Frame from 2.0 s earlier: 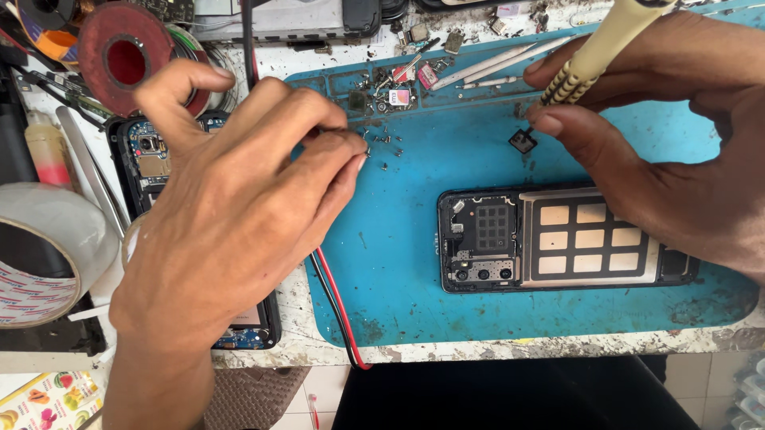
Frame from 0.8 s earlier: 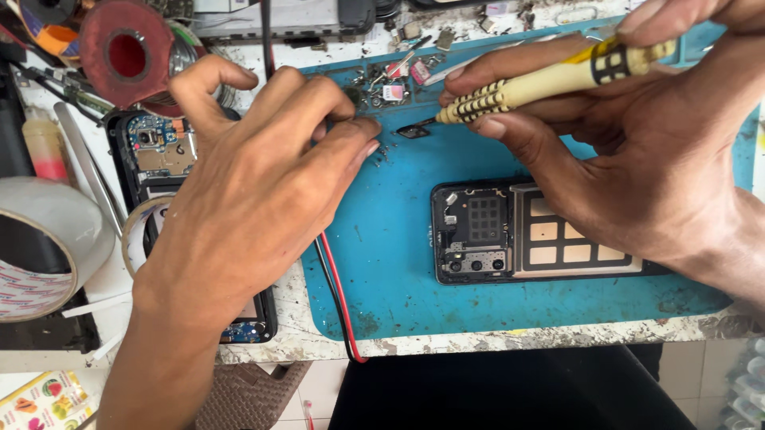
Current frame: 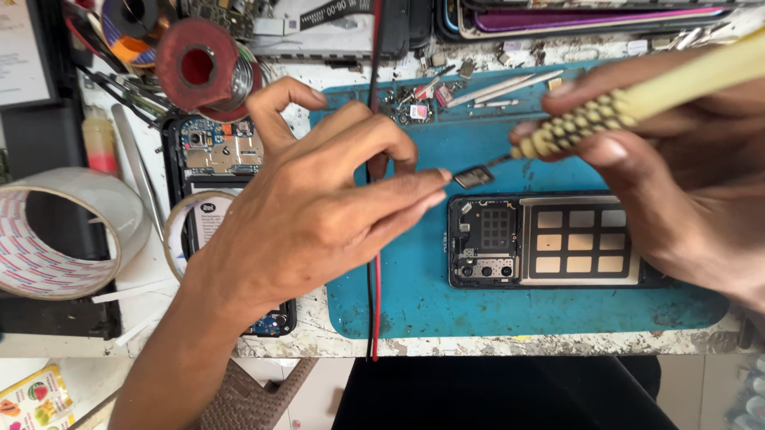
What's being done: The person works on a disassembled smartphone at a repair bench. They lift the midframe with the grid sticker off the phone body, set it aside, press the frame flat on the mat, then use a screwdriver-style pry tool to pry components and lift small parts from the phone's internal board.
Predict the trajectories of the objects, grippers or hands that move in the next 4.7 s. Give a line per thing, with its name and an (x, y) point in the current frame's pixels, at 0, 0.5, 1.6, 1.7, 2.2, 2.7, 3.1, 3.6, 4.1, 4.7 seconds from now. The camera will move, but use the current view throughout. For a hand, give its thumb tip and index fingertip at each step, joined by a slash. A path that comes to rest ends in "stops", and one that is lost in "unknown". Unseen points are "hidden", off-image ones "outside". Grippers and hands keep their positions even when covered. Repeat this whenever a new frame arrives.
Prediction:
cream precision screwdriver with black grip pattern: (639, 104) (646, 158) (669, 164) (673, 158) (662, 165) (668, 186) (644, 240) (643, 189) (607, 188) (553, 188)
left hand: (437, 205)/(439, 191) (444, 237)/(432, 220) (463, 314)/(465, 205) (469, 334)/(478, 223) (457, 336)/(468, 233) (454, 334)/(470, 234) (454, 331)/(470, 234) (394, 177)/(413, 158) (414, 173)/(402, 152) (433, 193)/(420, 193)
right hand: (584, 124)/(565, 98) (607, 185)/(587, 139) (587, 209)/(584, 175) (609, 194)/(616, 156) (616, 231)/(582, 162) (621, 225)/(582, 179) (591, 228)/(554, 195) (595, 223)/(562, 172) (555, 192)/(523, 151) (547, 267)/(566, 160)

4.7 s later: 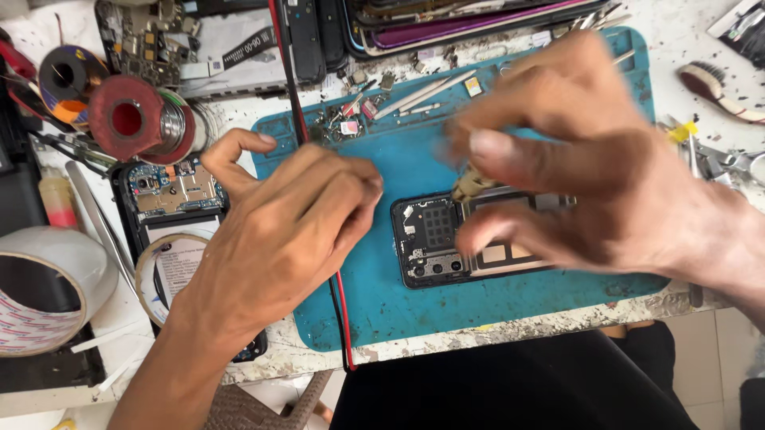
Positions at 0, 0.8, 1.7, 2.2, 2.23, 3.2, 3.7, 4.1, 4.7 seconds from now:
cream precision screwdriver with black grip pattern: (476, 179) (461, 190) (636, 167) (582, 229) (582, 230) (634, 260) (610, 287) (587, 344) (551, 268)
left hand: (377, 199)/(361, 202) (370, 209)/(362, 211) (415, 285)/(393, 285) (424, 285)/(406, 279) (422, 284)/(404, 278) (447, 330)/(446, 208) (446, 311)/(450, 207) (444, 305)/(447, 202) (320, 186)/(324, 178)
right hand: (490, 254)/(473, 152) (462, 228)/(440, 157) (523, 236)/(491, 162) (544, 279)/(489, 234) (535, 280)/(479, 235) (579, 274)/(544, 236) (584, 285)/(554, 249) (599, 366)/(563, 310) (558, 334)/(551, 274)

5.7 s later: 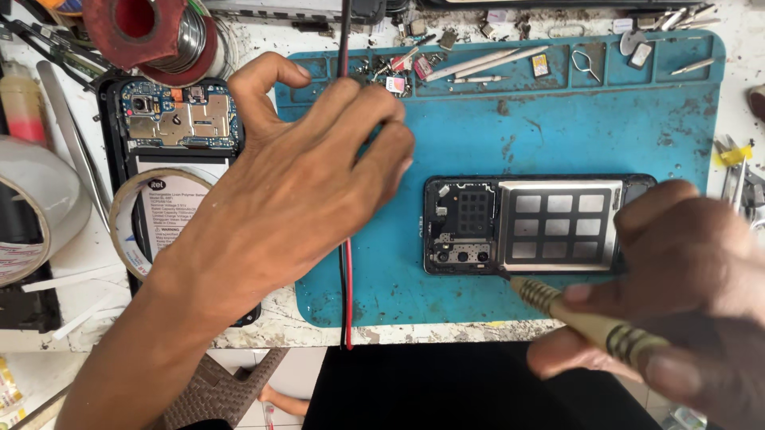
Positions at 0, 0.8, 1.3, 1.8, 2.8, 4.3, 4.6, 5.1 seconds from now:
cream precision screwdriver with black grip pattern: (582, 319) (568, 321) (558, 315) (663, 284) (640, 318) (631, 270) (616, 274) (633, 284)
left hand: (391, 161)/(383, 150) (412, 219)/(425, 217) (416, 219)/(423, 225) (455, 291)/(449, 287) (451, 277)/(418, 273) (442, 219)/(470, 180) (431, 219)/(464, 185) (408, 208)/(467, 183)
right hand: (550, 353)/(591, 350) (559, 363)/(554, 298) (563, 377)/(543, 320) (595, 314)/(565, 263) (576, 303)/(550, 253) (575, 260)/(552, 264) (553, 225)/(519, 247) (604, 250)/(571, 272)

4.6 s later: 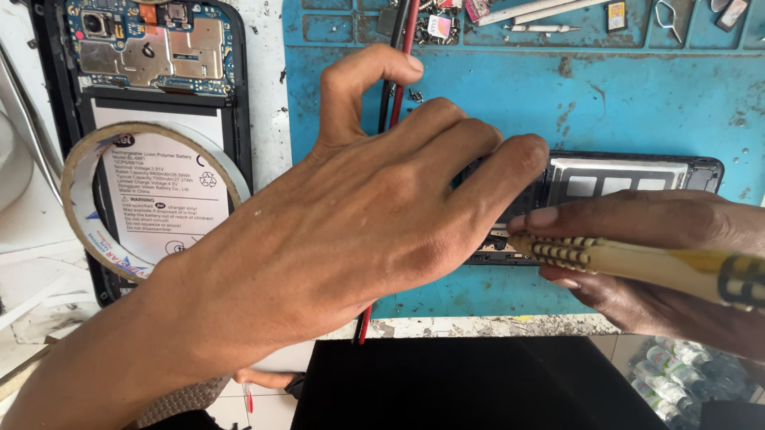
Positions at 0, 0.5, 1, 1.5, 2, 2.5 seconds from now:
cream precision screwdriver with black grip pattern: (639, 263) (634, 270) (606, 315) (525, 253) (551, 244) (553, 279)
left hand: (470, 197)/(521, 157) (442, 183)/(524, 155) (429, 192)/(521, 145) (507, 334)/(492, 209) (405, 148)/(464, 79) (341, 82)/(349, 78)
right hand: (575, 208)/(534, 229) (607, 234)/(572, 256) (551, 305)/(538, 228) (550, 273)/(543, 220) (516, 262)/(481, 206) (515, 274)/(503, 221)

